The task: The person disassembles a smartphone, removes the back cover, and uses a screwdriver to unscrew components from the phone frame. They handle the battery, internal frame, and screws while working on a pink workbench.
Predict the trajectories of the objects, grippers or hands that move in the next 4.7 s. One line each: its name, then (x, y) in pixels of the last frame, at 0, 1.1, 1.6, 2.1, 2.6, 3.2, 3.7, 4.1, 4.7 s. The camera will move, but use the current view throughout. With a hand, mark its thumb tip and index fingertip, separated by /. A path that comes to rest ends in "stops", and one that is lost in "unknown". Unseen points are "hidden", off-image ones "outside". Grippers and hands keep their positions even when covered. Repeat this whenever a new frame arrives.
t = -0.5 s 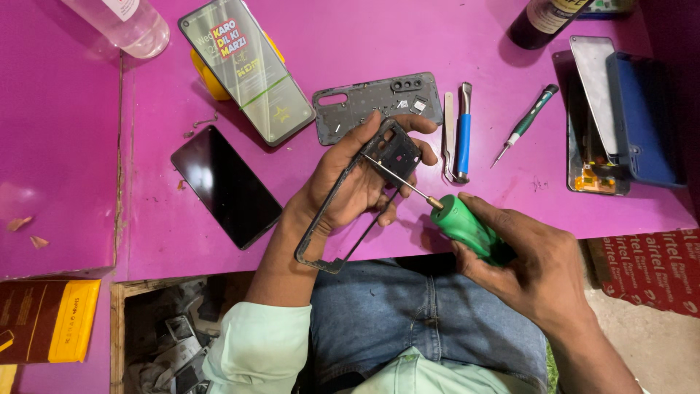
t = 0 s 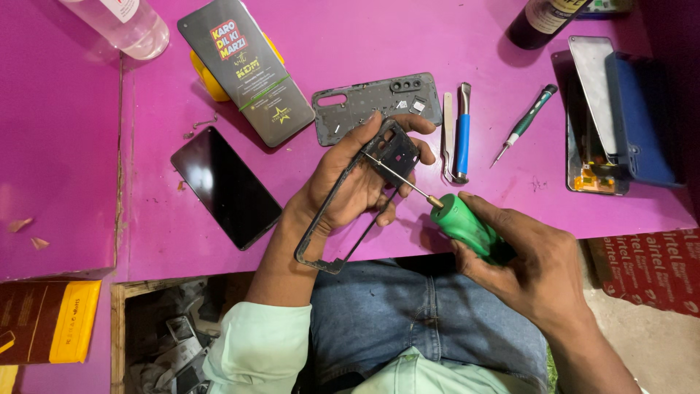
black plastic phone frame: (359, 197) (356, 196) (359, 154) (435, 151) (448, 135) (446, 140) (446, 136) (444, 131) (440, 129)
green electric rotary screwdriver tool: (465, 225) (474, 212) (467, 231) (485, 203) (517, 224) (487, 242) stops
left hand: (368, 113)/(427, 129) (364, 109)/(425, 121) (309, 77)/(365, 54) (350, 168)/(405, 124) (407, 179)/(417, 131) (398, 183)/(411, 136) (398, 183)/(410, 135) (401, 173)/(409, 134) (405, 172)/(406, 137)
right hand: (455, 249)/(468, 195) (466, 232)/(486, 182) (445, 243)/(458, 212) (455, 205)/(481, 181) (496, 225)/(508, 191) (481, 270)/(491, 215) (479, 268)/(491, 215) stops

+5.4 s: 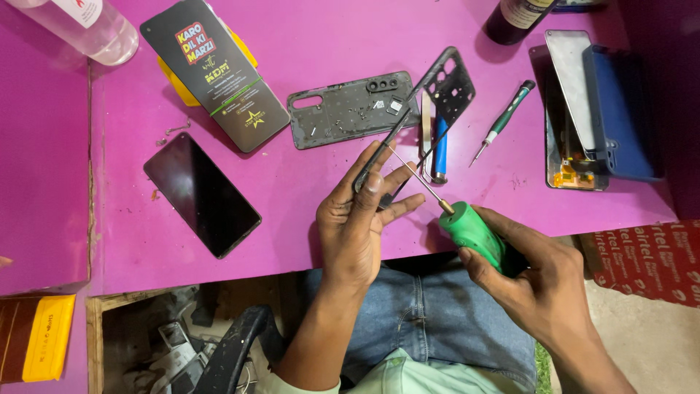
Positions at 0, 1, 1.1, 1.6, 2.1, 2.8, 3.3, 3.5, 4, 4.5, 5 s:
black plastic phone frame: (416, 129) (419, 131) (419, 132) (419, 133) (423, 135) (422, 135) (415, 134) (413, 124) (464, 45) (453, 52) (453, 52)
green electric rotary screwdriver tool: (471, 232) (470, 233) (470, 233) (471, 233) (472, 233) (475, 229) (496, 229) (533, 211) (525, 149) (531, 143) (535, 150)
left hand: (373, 179)/(377, 144) (367, 178)/(378, 143) (367, 179)/(378, 144) (368, 178)/(379, 144) (370, 180)/(382, 146) (369, 181)/(382, 147) (366, 177)/(375, 142) (368, 161)/(374, 121) (496, 52)/(418, 54) (224, 76)/(150, 74) (227, 83)/(169, 64)
right hand: (466, 256)/(479, 210) (463, 257)/(478, 211) (464, 256)/(478, 210) (465, 256)/(479, 210) (465, 256)/(479, 208) (468, 251)/(487, 207) (489, 234)/(505, 197) (522, 214)/(547, 175) (503, 162)/(557, 123) (499, 147)/(554, 117) (405, 161)/(423, 127)

